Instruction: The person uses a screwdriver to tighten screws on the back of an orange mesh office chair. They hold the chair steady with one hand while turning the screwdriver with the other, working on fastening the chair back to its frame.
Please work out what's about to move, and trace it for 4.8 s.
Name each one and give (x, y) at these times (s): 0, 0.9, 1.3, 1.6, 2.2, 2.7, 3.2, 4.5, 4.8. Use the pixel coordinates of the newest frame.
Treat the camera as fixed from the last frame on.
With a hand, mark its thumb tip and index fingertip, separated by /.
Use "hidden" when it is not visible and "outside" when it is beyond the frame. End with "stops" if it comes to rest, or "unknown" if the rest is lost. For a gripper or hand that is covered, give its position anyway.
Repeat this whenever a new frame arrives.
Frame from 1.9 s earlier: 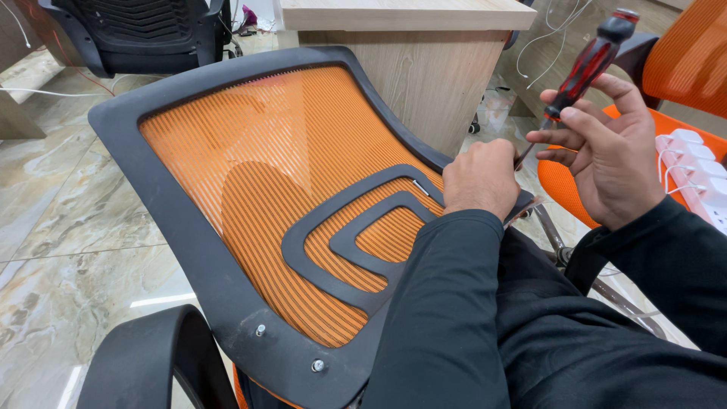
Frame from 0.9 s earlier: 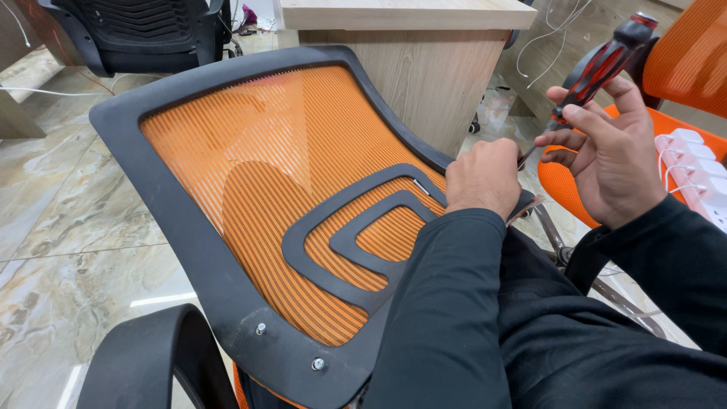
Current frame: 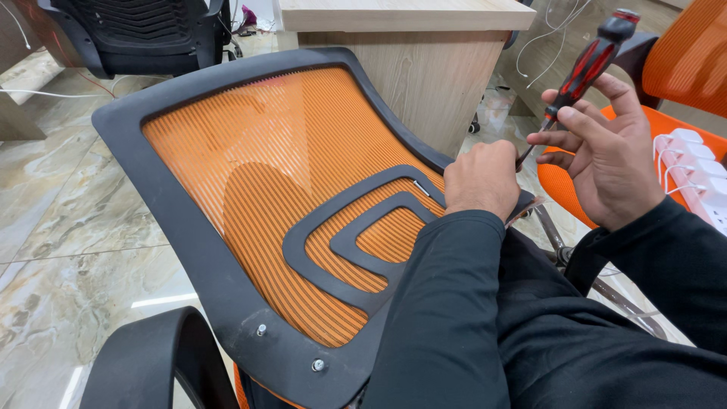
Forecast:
red and black screwdriver: (577, 84) (567, 95) (589, 86) (591, 85) (579, 82) (575, 79) (570, 78) (585, 86) (546, 120)
left hand: (509, 169)/(510, 164) (510, 169)/(508, 167) (502, 170)/(503, 165) (498, 172)/(497, 168) (503, 174)/(504, 167) (505, 174)/(505, 165) (508, 171)/(507, 165) (512, 180)/(503, 172) (520, 190)/(508, 178)
right hand: (569, 116)/(585, 76) (555, 123)/(580, 82) (577, 106)/(604, 67) (582, 105)/(608, 65) (568, 111)/(590, 67) (563, 110)/(572, 77) (556, 112)/(566, 80) (575, 104)/(601, 71) (555, 125)/(555, 108)

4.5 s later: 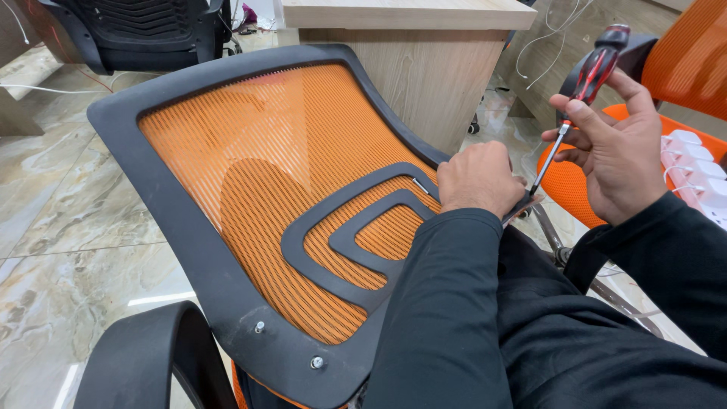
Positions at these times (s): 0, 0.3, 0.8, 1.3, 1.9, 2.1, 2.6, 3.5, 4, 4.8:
red and black screwdriver: (585, 89) (546, 122) (518, 147) (524, 140) (525, 141) (526, 141) (529, 136) (592, 86) (588, 82) (585, 86)
left hand: (511, 181)/(502, 173) (519, 191)/(507, 179) (516, 188)/(510, 169) (516, 185)/(503, 174) (529, 199)/(512, 186) (516, 182)/(510, 180) (509, 178)/(512, 177) (506, 181)/(512, 174) (508, 182)/(511, 171) (511, 185)/(509, 173)
right hand: (574, 107)/(600, 74) (554, 126)/(554, 110) (531, 149)/(517, 143) (540, 143)/(530, 139) (541, 144)/(533, 136) (540, 143)/(530, 136) (546, 135)/(533, 136) (585, 104)/(581, 82) (578, 107)/(586, 76) (572, 111)/(588, 78)

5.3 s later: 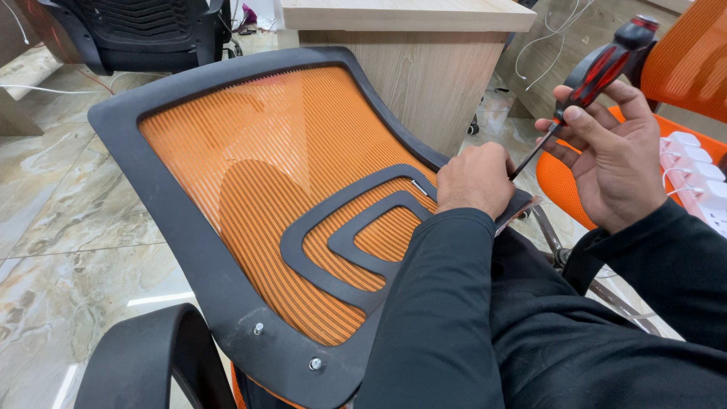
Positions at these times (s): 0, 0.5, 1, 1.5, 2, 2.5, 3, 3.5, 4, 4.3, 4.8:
red and black screwdriver: (587, 87) (581, 86) (578, 86) (573, 86) (573, 88) (575, 89) (576, 89) (571, 90) (571, 88) (568, 91) (582, 89)
left hand: (506, 184)/(508, 173) (504, 179)/(508, 168) (505, 177)/(509, 168) (508, 178)/(510, 167) (507, 175)/(510, 167) (508, 172)/(510, 167) (505, 170)/(509, 165) (506, 169)/(513, 161) (510, 164)/(512, 160) (509, 170)/(512, 166) (510, 182)/(505, 167)
right hand: (572, 113)/(589, 82) (566, 113)/(582, 86) (560, 118)/(581, 82) (562, 117)/(579, 82) (559, 117)/(578, 84) (559, 119)/(579, 85) (573, 123)/(584, 89) (553, 119)/(571, 84) (553, 117)/(571, 86) (557, 121)/(576, 86) (571, 113)/(593, 83)

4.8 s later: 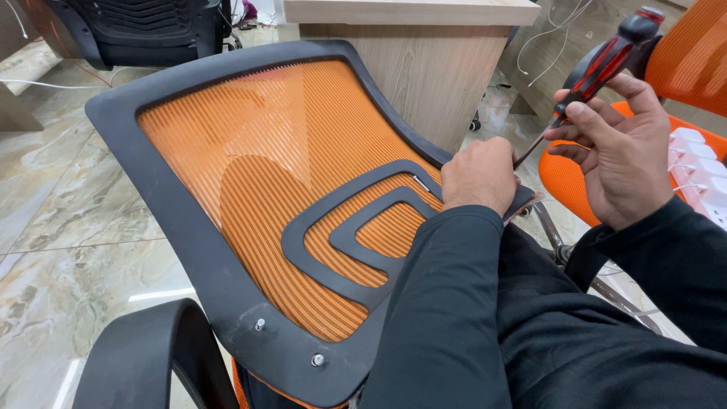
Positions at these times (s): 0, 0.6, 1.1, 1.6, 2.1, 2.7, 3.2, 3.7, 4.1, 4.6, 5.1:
left hand: (513, 179)/(507, 164) (507, 171)/(510, 164) (509, 162)/(512, 160) (510, 174)/(512, 164) (514, 178)/(518, 164) (513, 168)/(518, 163) (516, 171)/(519, 166) (516, 178)/(517, 165) (518, 180)/(517, 164) (517, 180)/(518, 165) (516, 171)/(511, 165)
right hand: (576, 108)/(598, 78) (566, 114)/(591, 77) (558, 120)/(587, 85) (574, 112)/(602, 77) (567, 113)/(597, 78) (569, 115)/(592, 79) (568, 117)/(592, 79) (564, 119)/(588, 75) (564, 115)/(595, 71) (568, 114)/(598, 73) (572, 126)/(594, 81)

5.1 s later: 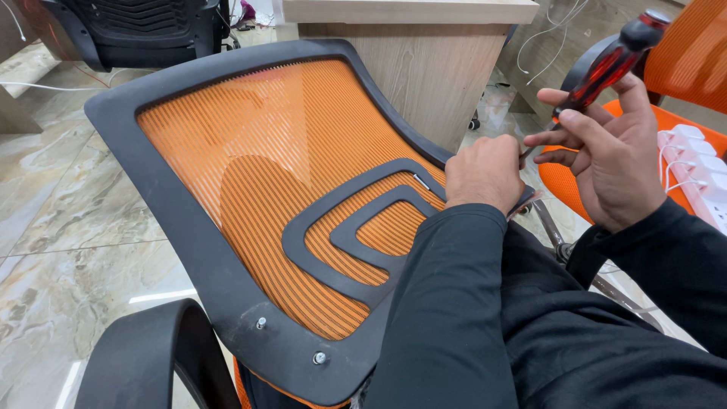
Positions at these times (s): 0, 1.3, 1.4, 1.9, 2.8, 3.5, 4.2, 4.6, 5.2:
red and black screwdriver: (590, 86) (602, 92) (598, 95) (598, 98) (593, 94) (579, 105) (559, 118) (558, 117) (509, 185)
left hand: (517, 168)/(512, 163) (516, 181)/(508, 171) (524, 179)/(507, 161) (487, 160)/(477, 147) (448, 153)/(440, 148) (464, 186)/(447, 174) (444, 169)/(439, 164) (440, 161)/(424, 132) (427, 140)/(391, 96)
right hand: (573, 123)/(595, 78) (592, 104)/(622, 78) (586, 105)/(620, 78) (595, 97)/(627, 71) (580, 100)/(607, 77) (559, 117)/(598, 72) (541, 132)/(568, 83) (535, 134)/(571, 82) (488, 203)/(486, 142)

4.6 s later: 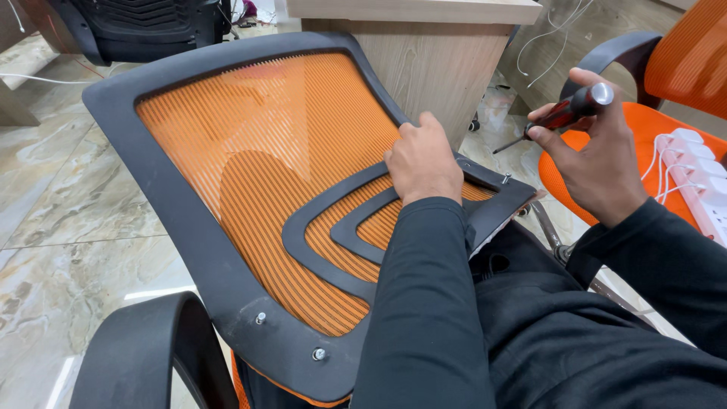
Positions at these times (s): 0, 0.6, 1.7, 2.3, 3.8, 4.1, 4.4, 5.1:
red and black screwdriver: (559, 118) (509, 184) (536, 181) (608, 127) (520, 171) (520, 175) (587, 134) (596, 137)
orange mesh chair backrest with black frame: (304, 195) (302, 195) (324, 207) (336, 210) (326, 202) (324, 197) stops
left hand: (440, 160)/(425, 130) (428, 138)/(392, 93) (463, 161)/(455, 155) (469, 153)/(467, 149) (490, 106)/(486, 106) (498, 146)/(488, 141) (503, 164)/(500, 156) (515, 180)/(505, 171)
right hand: (536, 134)/(573, 83) (488, 203)/(486, 142) (502, 198)/(515, 179) (572, 110)/(577, 117) (499, 186)/(495, 177) (497, 192)/(496, 184) (567, 103)/(562, 100) (622, 80)/(604, 90)

